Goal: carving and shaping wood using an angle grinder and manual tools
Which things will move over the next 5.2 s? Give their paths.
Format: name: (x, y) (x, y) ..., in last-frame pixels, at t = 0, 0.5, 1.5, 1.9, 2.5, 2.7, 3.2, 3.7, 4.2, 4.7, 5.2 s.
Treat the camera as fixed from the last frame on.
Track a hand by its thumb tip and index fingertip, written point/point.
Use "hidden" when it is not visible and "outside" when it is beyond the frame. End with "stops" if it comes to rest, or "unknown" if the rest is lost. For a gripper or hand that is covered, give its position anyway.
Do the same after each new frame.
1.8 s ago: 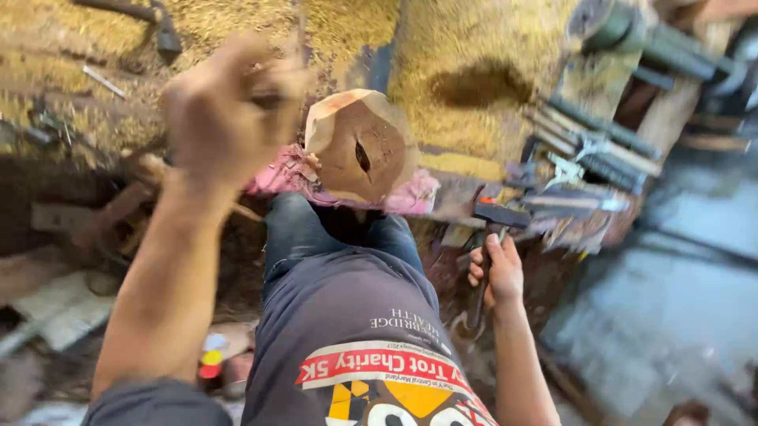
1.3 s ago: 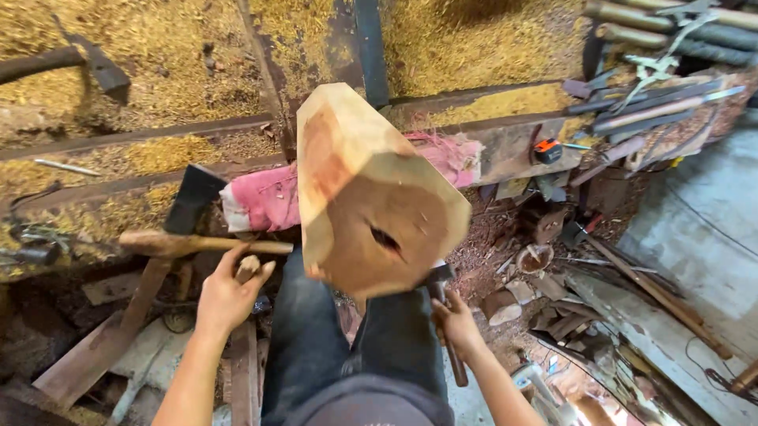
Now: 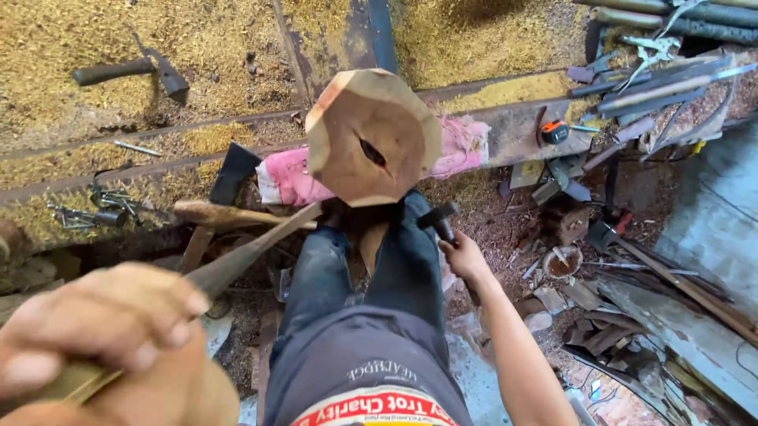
small sledge hammer: (450, 239) (451, 259) (490, 220) (580, 228) (499, 230) (502, 229) hidden (548, 358) outside (448, 103) (429, 90)
wooden-handled chisel: (195, 288) (295, 235) (315, 263) (253, 316) (337, 241) (349, 237) (412, 198) (378, 235) (348, 211) (381, 204) (277, 206)
left hand: outside/(50, 352) (230, 273)/(223, 231) (341, 230)/(308, 231) (312, 282)/(260, 256) (390, 210)/(356, 203) (405, 201)/(372, 201) (447, 171)/(419, 177) (416, 225)/(417, 201) (397, 177)/(374, 181) (442, 183)/(424, 191) (296, 186)/(302, 175)
right hand: (438, 243)/(443, 244) (445, 264)/(448, 264) (482, 238)/(485, 230) (569, 270)/(567, 246) (497, 249)/(491, 240) (499, 249)/(494, 236) outside outside/(636, 394) outside (412, 141)/(440, 117) (403, 132)/(426, 130)

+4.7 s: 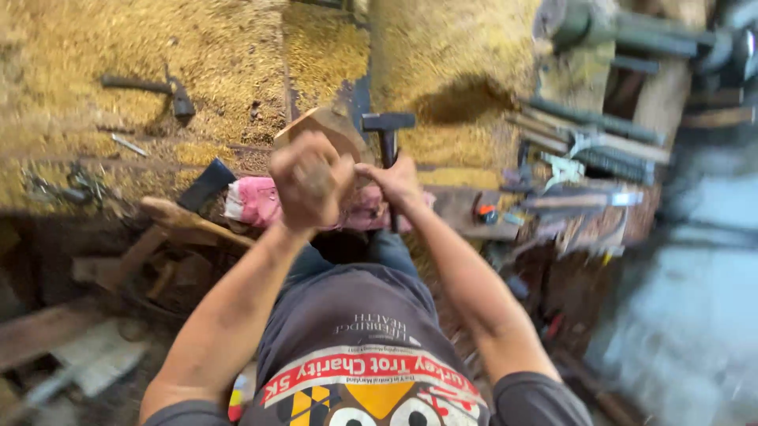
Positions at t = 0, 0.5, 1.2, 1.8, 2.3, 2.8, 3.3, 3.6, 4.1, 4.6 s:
small sledge hammer: (388, 148) (377, 137) (378, 137) (380, 135) (381, 135) (387, 114) (344, 158) (350, 187) (356, 108) (367, 132)
wooden-handled chisel: (314, 175) (242, 149) (275, 220) (260, 184) (319, 197) (297, 172) (301, 183) (304, 189) (307, 199) (290, 181)
left hand: (358, 171)/(345, 175) (258, 139)/(264, 137) (275, 198)/(275, 211) (282, 155)/(285, 162) (339, 161)/(341, 179) (318, 145)/(321, 163) (331, 150)/(326, 148) (338, 155)/(307, 158) (332, 176)/(326, 182) (323, 162)/(317, 173)
right hand: (358, 168)/(382, 158) (353, 161)/(371, 164) (358, 157)/(373, 156) (361, 156)/(376, 156) (360, 155)/(376, 154) (378, 123)/(386, 137) (384, 194)/(397, 152) (391, 213)/(397, 168) (372, 158)/(390, 121) (358, 158)/(367, 144)

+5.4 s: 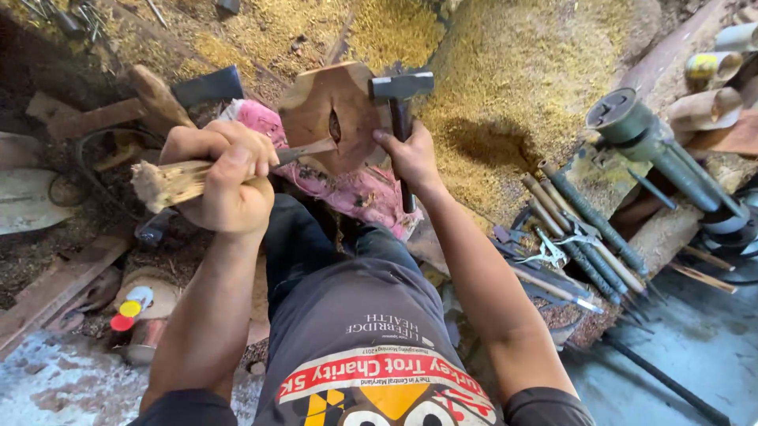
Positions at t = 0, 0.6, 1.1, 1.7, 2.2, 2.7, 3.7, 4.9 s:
small sledge hammer: (400, 116) (396, 115) (395, 113) (434, 31) (329, 138) (391, 105) (412, 161) (387, 162)
wooden-handled chisel: (243, 166) (259, 162) (272, 169) (295, 131) (293, 139) (291, 146) (99, 98) (137, 102)
left hand: (233, 148)/(220, 152) (264, 144)/(249, 151) (297, 149)/(286, 156) (339, 119)/(331, 133) (343, 134)/(337, 130) (332, 131)/(315, 135) outside/(8, 81) (178, 85)/(172, 78)
right hand: (377, 133)/(393, 132) (373, 132)/(387, 127) (373, 131)/(385, 120) (532, 220)/(542, 139) (394, 206)/(393, 130) (408, 165)/(407, 126) (411, 157)/(406, 172) (313, 190)/(330, 191)

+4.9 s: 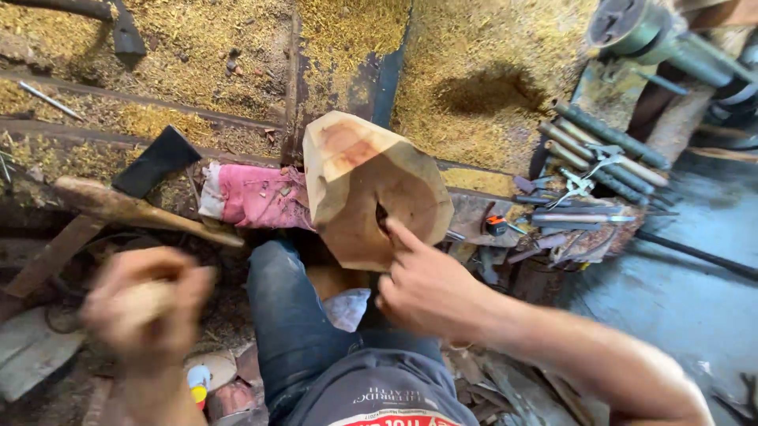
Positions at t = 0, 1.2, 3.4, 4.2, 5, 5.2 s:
wooden-handled chisel: (144, 304) (257, 327) (258, 199) stops
small reddish wooden wedge: hidden hidden (294, 217) (268, 272) (336, 242) (347, 231)
left hand: (188, 272)/(174, 262) (276, 304)/(271, 308) (297, 225)/(290, 222) (278, 271)/(266, 267) (317, 247)/(317, 233) (371, 237)/(383, 227)
right hand: (385, 300)/(407, 296) (418, 342)/(432, 327) (446, 284)/(430, 270) (382, 285)/(397, 267) (398, 316)/(415, 293) (422, 284)/(434, 258)

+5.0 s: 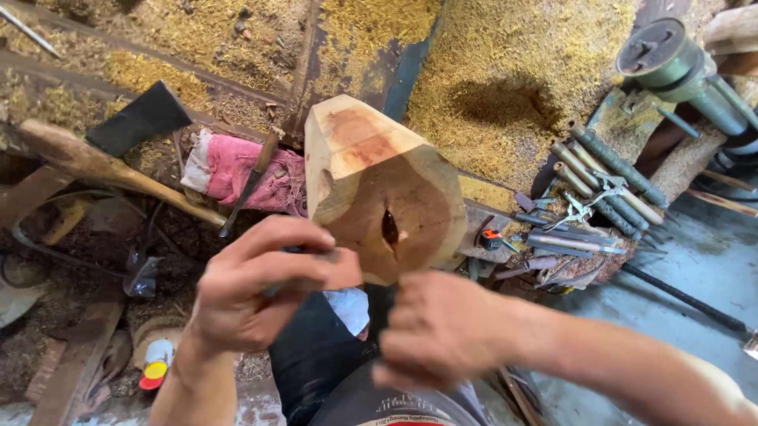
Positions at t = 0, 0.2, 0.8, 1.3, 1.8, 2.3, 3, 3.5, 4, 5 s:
small sledge hammer: hidden (460, 241) (460, 241) (460, 241) (441, 245) (461, 259) (552, 322) (468, 265) (472, 282) (455, 223)
small reddish wooden wedge: (334, 269) (346, 257) (377, 227) (380, 236) (373, 241) (370, 253) (393, 228) (396, 228) (389, 230) (349, 231)
left hand: (311, 269)/(315, 258) (374, 265)/(389, 256) (381, 245)/(381, 222) (378, 229)/(378, 220) (396, 276)/(361, 212) (387, 263)/(370, 227) (390, 258)/(383, 217) (389, 259)/(379, 213) (382, 259)/(375, 217) unknown
right hand: (390, 354)/(412, 331) (420, 320)/(438, 293) (370, 253)/(394, 253) (391, 270)/(407, 251) (433, 249)/(447, 233) (418, 239)/(426, 228) (533, 343)/(543, 319) (476, 303)/(469, 281) (484, 320)/(477, 297) (454, 235)/(461, 234)

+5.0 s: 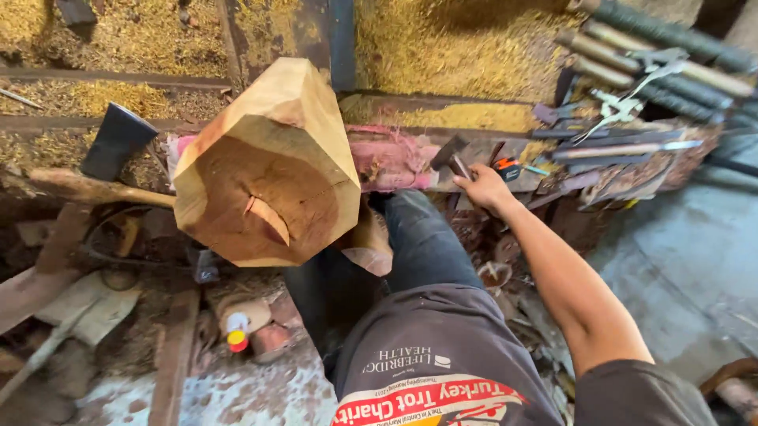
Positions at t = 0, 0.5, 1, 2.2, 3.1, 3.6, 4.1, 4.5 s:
small sledge hammer: (458, 163) (420, 167) (426, 160) hidden (419, 207) stops
small reddish wooden wedge: (268, 220) (268, 220) (268, 220) (242, 297) (290, 337) (330, 328) (341, 322) (367, 270)
right hand: (454, 180)/(464, 175) (425, 180)/(429, 165) (423, 163)/(431, 147) (302, 227)/(301, 183) (267, 400)/(271, 347) (339, 348)/(327, 338) (334, 349)/(329, 322) (342, 291)/(338, 273)

